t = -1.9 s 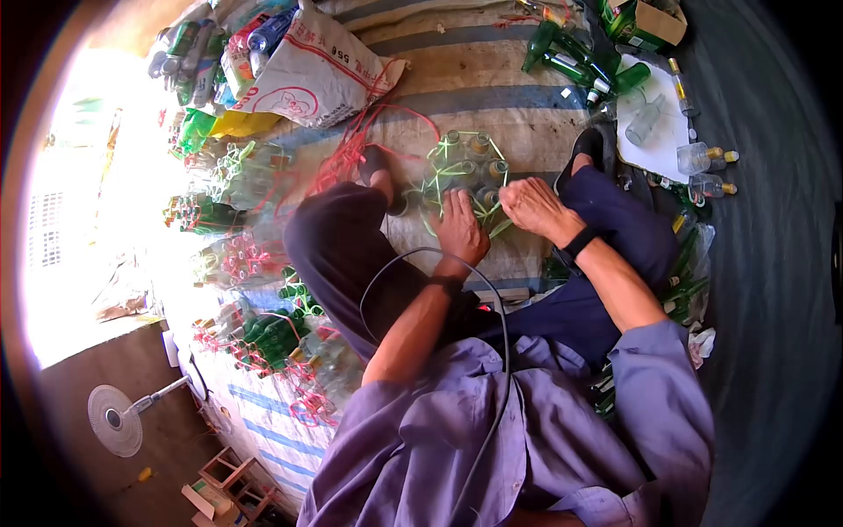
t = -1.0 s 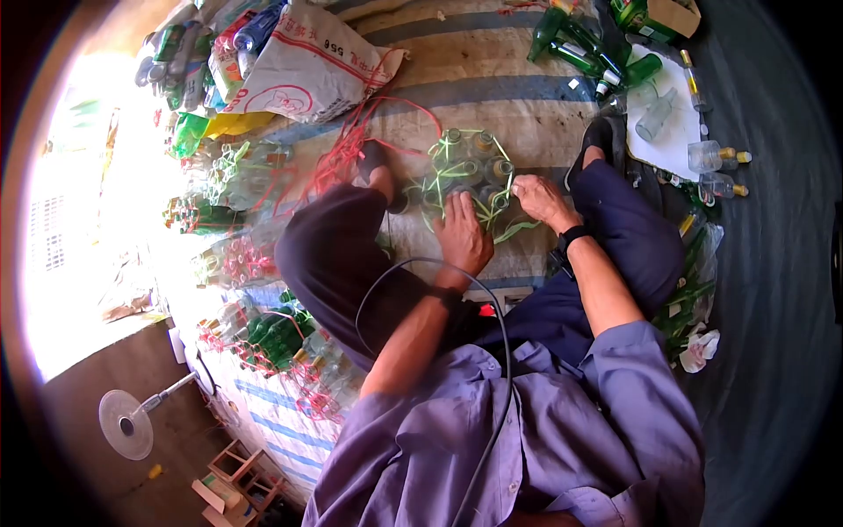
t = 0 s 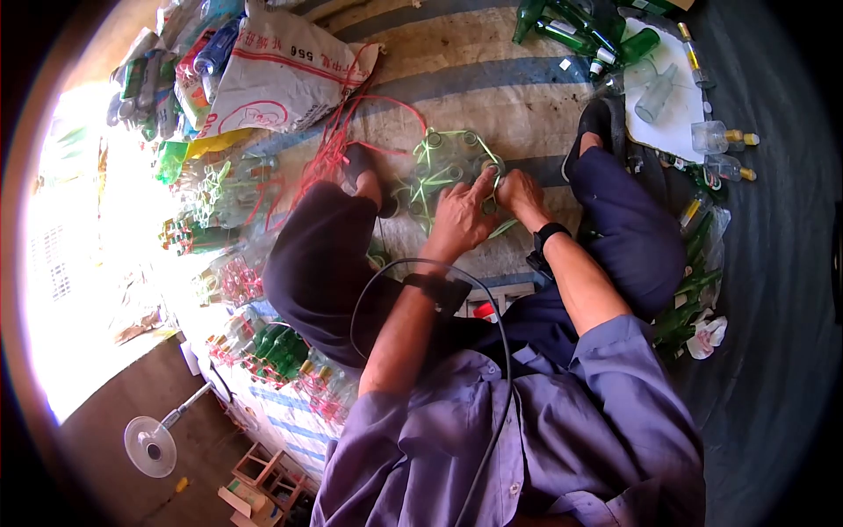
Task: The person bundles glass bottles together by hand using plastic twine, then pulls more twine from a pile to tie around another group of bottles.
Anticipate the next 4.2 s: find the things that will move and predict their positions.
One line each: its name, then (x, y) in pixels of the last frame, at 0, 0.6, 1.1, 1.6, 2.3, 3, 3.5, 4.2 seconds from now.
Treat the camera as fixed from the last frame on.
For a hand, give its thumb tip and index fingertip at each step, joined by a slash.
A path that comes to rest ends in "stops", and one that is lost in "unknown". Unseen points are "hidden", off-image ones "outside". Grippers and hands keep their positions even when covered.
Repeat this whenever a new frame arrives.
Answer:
left hand: (492, 215)/(489, 165) (482, 205)/(486, 166) (470, 195)/(475, 190) (478, 186)/(478, 182) (466, 192)/(464, 181) (464, 187)/(464, 179) (443, 177)/(446, 170) (450, 163)/(453, 159)
right hand: (496, 177)/(506, 183) (484, 183)/(499, 183) (496, 193)/(494, 195) (491, 186)/(505, 191) (496, 186)/(499, 191) (498, 194)/(503, 195) (496, 188)/(499, 189) (500, 187)/(497, 189)

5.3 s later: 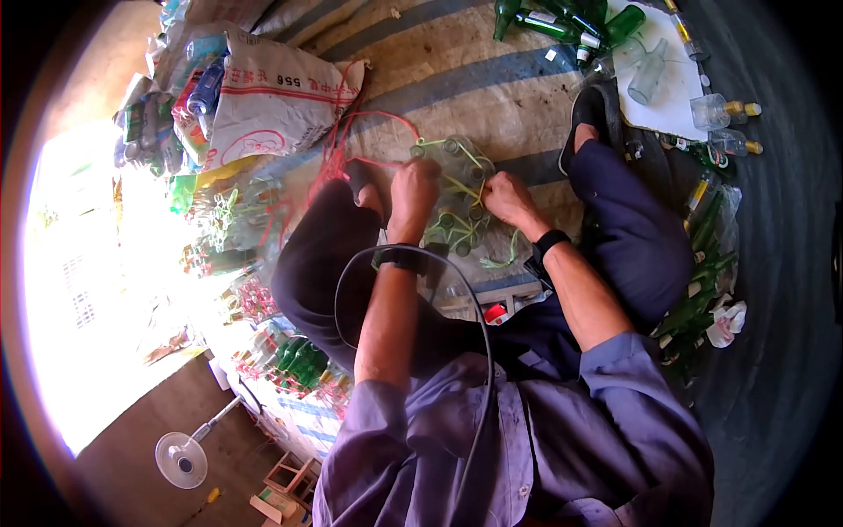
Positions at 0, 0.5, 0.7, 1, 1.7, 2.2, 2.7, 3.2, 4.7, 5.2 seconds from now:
bundle of clear glass bottles: (453, 191) (453, 191) (453, 190) (450, 191) (447, 199) (434, 221) (442, 219) (444, 216) stops
light green plastic twine: (474, 195) (475, 197) (480, 195) (483, 192) (474, 223) (461, 255) (469, 251) (473, 245) (481, 213) (481, 210)
left hand: (429, 171)/(437, 166) (433, 188)/(440, 172) (449, 197)/(438, 169) (494, 216)/(457, 180) (472, 231)/(458, 198) (453, 255)/(445, 215) (457, 244)/(430, 205) (456, 233)/(433, 200) (445, 229)/(437, 205) (456, 229)/(431, 199)
right hand: (483, 187)/(482, 187) (493, 189)/(496, 190) (500, 184)/(506, 190) (498, 184)/(510, 193) (483, 227)/(494, 230) (471, 263)/(485, 265) (484, 259)/(496, 261) (493, 260)/(501, 259) (489, 199)/(498, 202) (482, 200)/(493, 202)

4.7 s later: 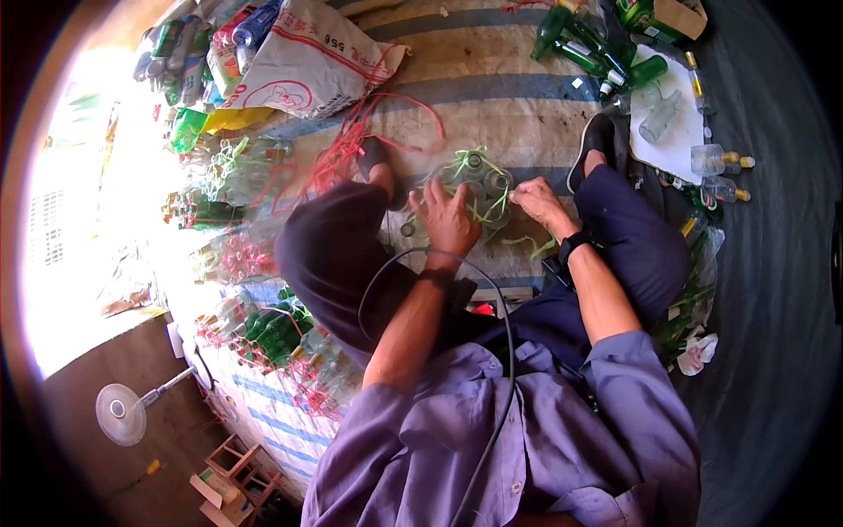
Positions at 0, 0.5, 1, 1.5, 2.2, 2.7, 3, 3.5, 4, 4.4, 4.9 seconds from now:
left hand: (469, 210)/(467, 185) (477, 213)/(461, 179) (495, 205)/(495, 199) (487, 203)/(497, 202) (486, 203)/(498, 196) (482, 208)/(487, 195) (474, 206)/(476, 197) (471, 190)/(468, 191) (471, 188)/(471, 184) (478, 189)/(474, 186) (471, 195)/(464, 193)

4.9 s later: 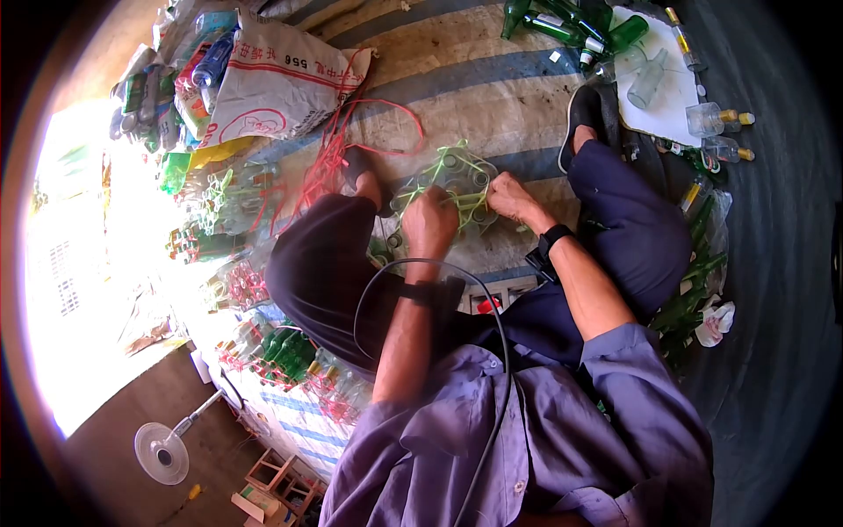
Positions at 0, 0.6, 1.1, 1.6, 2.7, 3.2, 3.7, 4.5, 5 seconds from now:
bundle of clear glass bottles: (448, 195) (448, 195) (448, 195) (448, 195) (441, 202) (432, 215) (431, 216) (455, 190) (447, 192)
light green plastic twine: (476, 199) (475, 198) (476, 197) (479, 196) (481, 202) (470, 217) (471, 225) (478, 223) (479, 227)
left hand: (449, 199)/(443, 196) (438, 189)/(437, 189) (434, 192)/(435, 187) (435, 196)/(437, 188) (454, 218)/(447, 180) (425, 222)/(387, 195) (431, 241)/(394, 214) (417, 201)/(405, 158) (429, 225)/(406, 184)
right hand: (490, 193)/(491, 196) (488, 189)/(492, 194) (487, 190)/(491, 195) (497, 177)/(503, 189) (495, 194)/(504, 209) (485, 203)/(496, 214) (486, 214)/(496, 222) (487, 225)/(499, 231) (489, 228)/(501, 232)

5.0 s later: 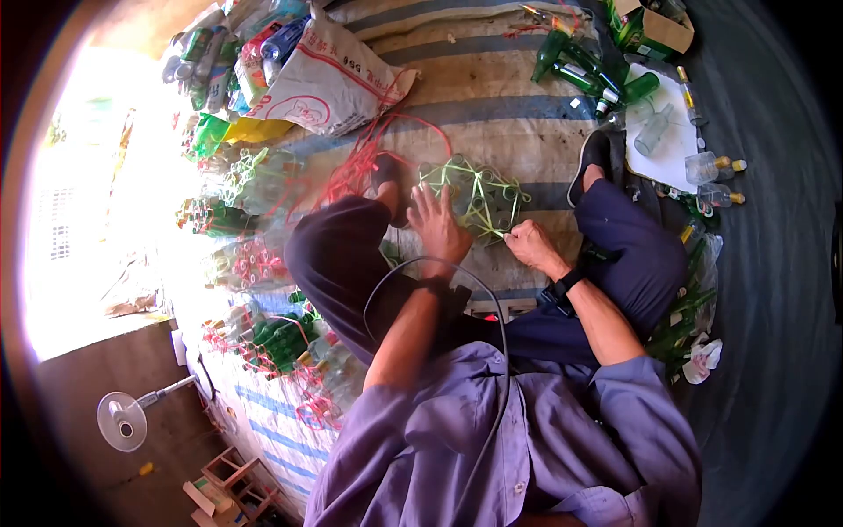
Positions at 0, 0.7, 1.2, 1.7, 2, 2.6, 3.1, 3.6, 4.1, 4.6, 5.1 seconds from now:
light green plastic twine: (497, 232) (499, 230) (501, 231) (503, 231) (502, 224) (509, 211) (511, 208) (506, 209) (503, 209) stops
left hand: (453, 224)/(440, 183) (491, 233)/(488, 190) (487, 228)/(488, 190) (487, 224)/(489, 191) (488, 224)/(489, 193) (489, 223)/(490, 191) (495, 212)/(507, 190) (493, 206)/(502, 184) (491, 203)/(496, 194) (473, 198)/(472, 196) (469, 194)/(466, 193)
right hand: (506, 233)/(516, 240) (510, 232)/(518, 238) (512, 233)/(519, 240) (518, 242)/(523, 246) (516, 219)/(523, 224) (520, 200)/(524, 205) (512, 200)/(516, 205) (515, 200)/(520, 206) (505, 206)/(516, 211) stops

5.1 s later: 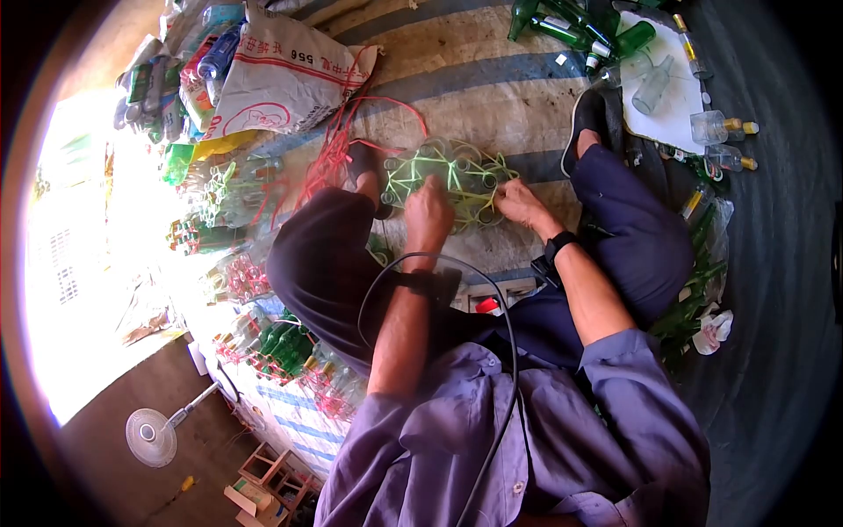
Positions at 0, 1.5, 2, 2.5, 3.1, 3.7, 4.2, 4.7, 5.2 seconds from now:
bundle of clear glass bottles: (447, 182) (447, 182) (447, 182) (447, 182) (448, 184) (447, 182) (443, 193) (445, 192) (462, 166)
light green plastic twine: (479, 199) (478, 201) (480, 199) (482, 199) (491, 199) (493, 200) (485, 218) stops
left hand: (444, 189)/(440, 188) (438, 190)/(442, 184) (436, 192)/(442, 185) (439, 196)/(442, 186) (490, 214)/(463, 175) (495, 215)/(474, 184) (469, 240)/(462, 206) (398, 178)/(383, 177) (426, 134)/(417, 122)
right hand: (494, 191)/(496, 194) (494, 193)/(502, 201) (494, 196)/(498, 200) (497, 193)/(501, 196) (507, 193)/(507, 194) (503, 189)/(509, 194) (494, 212)/(503, 215) (494, 217)/(503, 223) (492, 217)/(496, 222)

